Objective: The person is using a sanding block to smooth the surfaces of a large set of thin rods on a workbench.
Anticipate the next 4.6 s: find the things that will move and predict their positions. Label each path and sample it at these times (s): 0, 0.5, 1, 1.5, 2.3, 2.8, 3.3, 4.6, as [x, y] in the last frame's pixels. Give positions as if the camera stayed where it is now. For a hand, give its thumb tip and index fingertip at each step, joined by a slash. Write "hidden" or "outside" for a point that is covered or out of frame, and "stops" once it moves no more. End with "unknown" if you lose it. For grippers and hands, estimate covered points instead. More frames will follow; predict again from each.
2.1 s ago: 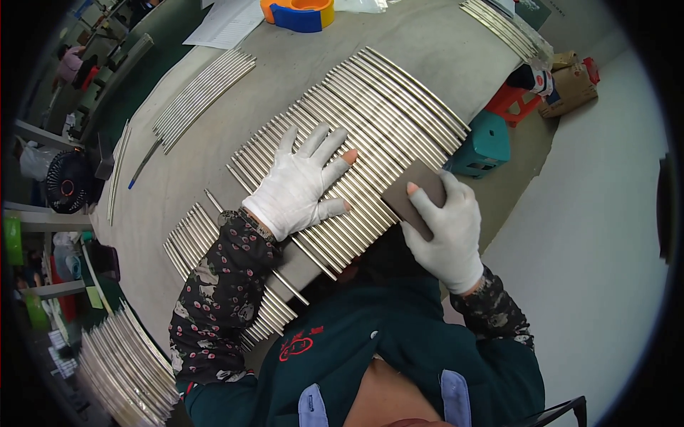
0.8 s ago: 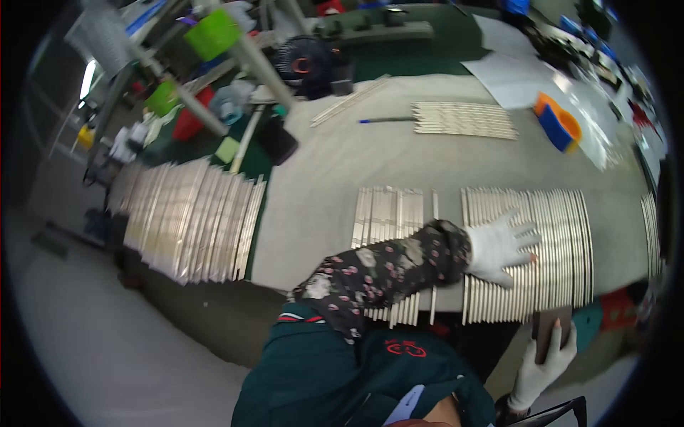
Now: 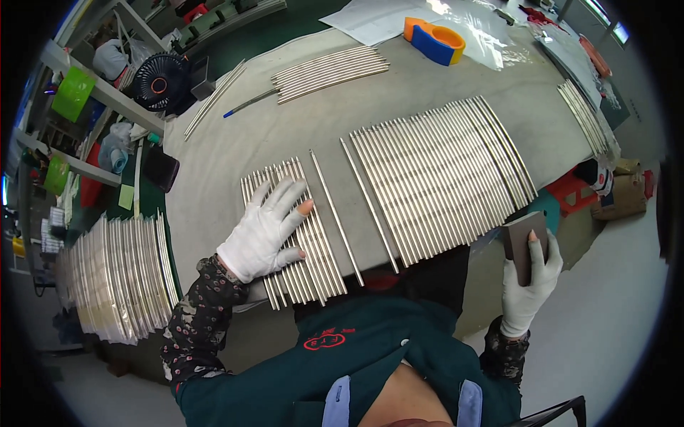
dark sanding block: [527, 246] [513, 248] [478, 265] [467, 269] [470, 262] [480, 257] [473, 261] [462, 246]
small batch of thin metal rods: [293, 233] [332, 217] [338, 221] [345, 216] [340, 205] [337, 213] [335, 213] [319, 221]
left hand: [314, 263]/[321, 201] [381, 214]/[399, 156] [370, 159]/[375, 121] [362, 163]/[376, 126] [379, 285]/[389, 214] [290, 237]/[296, 185] [313, 164]/[307, 117] [345, 310]/[363, 260]
right hand: [513, 265]/[533, 233] [497, 269]/[519, 238] [464, 289]/[483, 254] [455, 295]/[472, 258] [458, 287]/[476, 252] [468, 280]/[485, 245] [462, 288]/[477, 251] [452, 276]/[463, 236]

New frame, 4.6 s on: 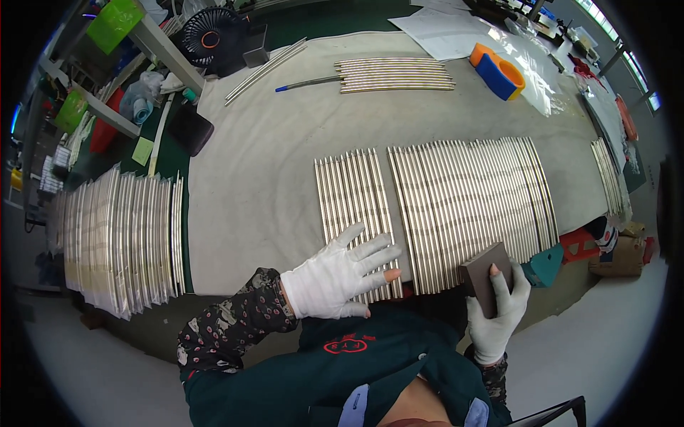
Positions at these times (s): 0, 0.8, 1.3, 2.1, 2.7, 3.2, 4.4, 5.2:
dark sanding block: [488, 276] [489, 271] [490, 272] [492, 273] [489, 274] [482, 263] [430, 262] [381, 278]
small batch of thin metal rods: [358, 224] [346, 227] [344, 227] [338, 226] [338, 226] [336, 226] [345, 228] [353, 229]
left hand: [366, 318]/[396, 273] [360, 321]/[388, 291] [356, 319]/[383, 286] [345, 323]/[371, 286] [343, 324]/[366, 287] [342, 324]/[366, 286] [340, 184]/[343, 146] [348, 195]/[350, 147]
right hand: [472, 302]/[494, 268] [475, 296]/[495, 260] [476, 297]/[497, 261] [479, 297]/[498, 262] [477, 296]/[496, 262] [472, 288]/[489, 252] [421, 293]/[430, 253] [373, 312]/[378, 262]

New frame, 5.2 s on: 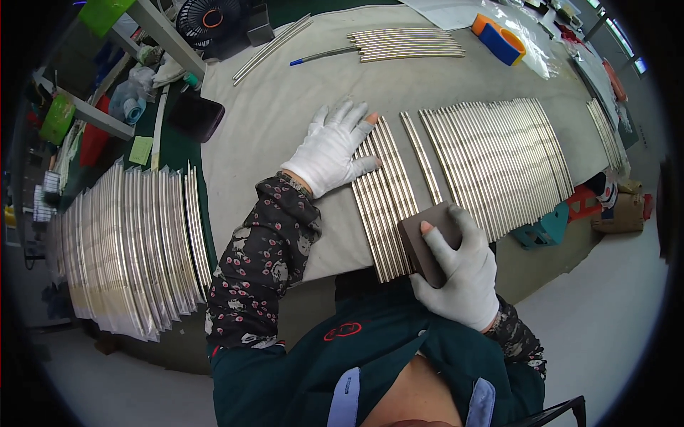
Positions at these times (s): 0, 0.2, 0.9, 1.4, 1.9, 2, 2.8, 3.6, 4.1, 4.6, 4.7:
dark sanding block: [430, 241] [426, 240] [407, 238] [401, 216] [394, 210] [403, 235] [396, 237] [392, 231] [432, 252] stops
small batch of thin metal rods: [385, 199] [384, 199] [386, 195] [380, 184] [376, 183] [381, 197] stops
left hand: [377, 164]/[371, 117] [376, 166]/[368, 117] [377, 170]/[367, 120] [377, 170]/[367, 118] [371, 174]/[365, 118] [371, 174]/[366, 117] [372, 173]/[362, 121] [371, 169]/[364, 117] [371, 167]/[363, 112] [371, 162]/[389, 125] [374, 162]/[392, 127]
right hand: [422, 279]/[427, 224] [414, 278]/[420, 229] [396, 271]/[396, 221] [394, 256]/[393, 205] [390, 253]/[388, 207] [397, 275]/[394, 228] [389, 272]/[385, 223] [389, 265]/[384, 222] [426, 291]/[425, 242] [430, 292]/[430, 242] [430, 290]/[430, 241]

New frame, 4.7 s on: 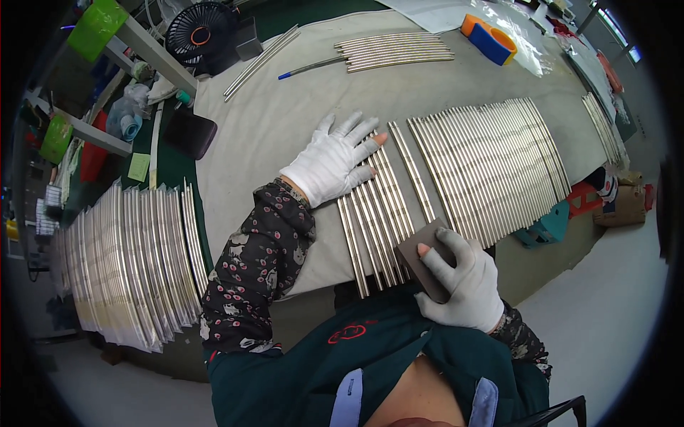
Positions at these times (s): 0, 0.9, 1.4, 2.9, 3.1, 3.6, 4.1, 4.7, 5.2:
dark sanding block: [429, 257] [429, 256] [430, 256] [477, 250] [482, 249] [488, 240] [492, 247] [463, 246] [480, 272]
small batch of thin metal rods: [374, 207] [373, 209] [379, 207] [396, 205] [392, 205] [388, 205] [395, 204] stops
left hand: [367, 172]/[383, 135] [366, 173]/[383, 135] [378, 170]/[389, 132] [414, 154]/[419, 112] [410, 153]/[411, 106] [377, 159]/[386, 122] [414, 165]/[407, 112] [424, 154]/[400, 106] [423, 153]/[398, 106]

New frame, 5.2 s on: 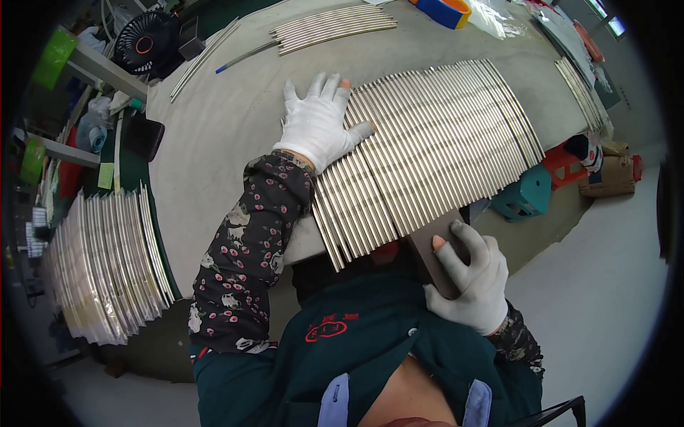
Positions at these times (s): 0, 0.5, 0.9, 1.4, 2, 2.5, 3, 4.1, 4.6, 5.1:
dark sanding block: [439, 251] [410, 225] [437, 227] [428, 261] [422, 251] [401, 220] [400, 237] [420, 258] [401, 241] [420, 267]
right hand: [430, 287]/[433, 241] [400, 262]/[405, 217] [423, 264]/[429, 219] [422, 296]/[420, 255] [414, 288]/[415, 244] [393, 258]/[395, 214] [392, 270]/[391, 221] [413, 293]/[414, 253] [395, 274]/[393, 230] [414, 301]/[416, 261]

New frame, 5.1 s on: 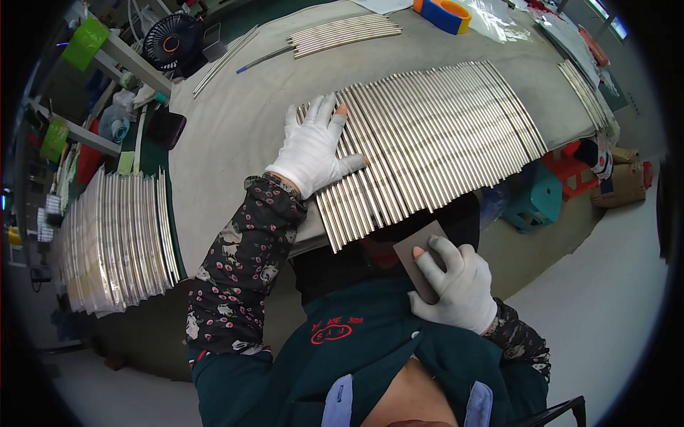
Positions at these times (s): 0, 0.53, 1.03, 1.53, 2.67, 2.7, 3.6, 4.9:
dark sanding block: [424, 259] [419, 250] [441, 246] [441, 248] [437, 248] stops
small batch of thin metal rods: [343, 178] [347, 175] [348, 172] [346, 166] [342, 163] [342, 163] [338, 167] [344, 165]
left hand: [364, 161]/[336, 107] [369, 157]/[344, 106] [368, 199]/[362, 131] [354, 262]/[356, 197] [385, 268]/[395, 220] [384, 269]/[393, 221] [392, 281]/[401, 230] [397, 277]/[410, 229]
right hand: [418, 295]/[419, 252] [413, 287]/[414, 242] [430, 282]/[435, 236] [432, 280]/[437, 239] [430, 279]/[434, 239] stops

